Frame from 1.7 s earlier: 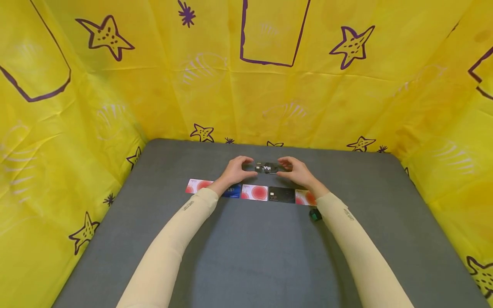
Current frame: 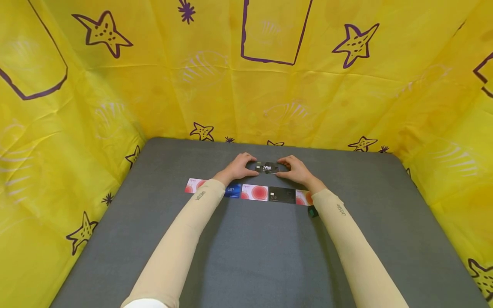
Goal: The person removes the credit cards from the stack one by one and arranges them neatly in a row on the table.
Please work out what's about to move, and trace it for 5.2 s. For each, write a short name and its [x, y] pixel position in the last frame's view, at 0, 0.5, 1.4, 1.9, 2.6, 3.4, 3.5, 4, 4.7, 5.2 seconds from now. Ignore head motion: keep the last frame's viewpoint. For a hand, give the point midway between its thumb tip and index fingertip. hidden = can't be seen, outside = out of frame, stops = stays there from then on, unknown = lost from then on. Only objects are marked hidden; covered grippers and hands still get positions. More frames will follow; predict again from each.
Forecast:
black VIP card: [267, 168] [266, 168] [266, 167] [266, 168] [267, 168] [266, 165] [266, 164] [269, 165] [274, 170] [281, 176]
left hand: [255, 167] [255, 167] [255, 168] [255, 167] [255, 167] [255, 165] [255, 165] [257, 165] [263, 170] [269, 178]
right hand: [275, 168] [274, 169] [274, 169] [274, 169] [273, 169] [273, 166] [273, 166] [276, 167] [282, 173] [290, 179]

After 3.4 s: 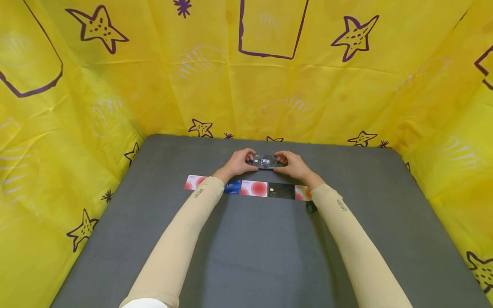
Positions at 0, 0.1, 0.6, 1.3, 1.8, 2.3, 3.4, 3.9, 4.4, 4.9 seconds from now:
black VIP card: [265, 161] [265, 160] [268, 162] [273, 167] [280, 172] [291, 180] [318, 192] [329, 196] [337, 196] hidden
left hand: [254, 161] [254, 161] [256, 162] [262, 167] [268, 174] [279, 180] [308, 193] [319, 196] [327, 197] unknown
right hand: [272, 163] [272, 162] [275, 163] [281, 169] [289, 175] [299, 182] [327, 195] [339, 199] [347, 200] unknown

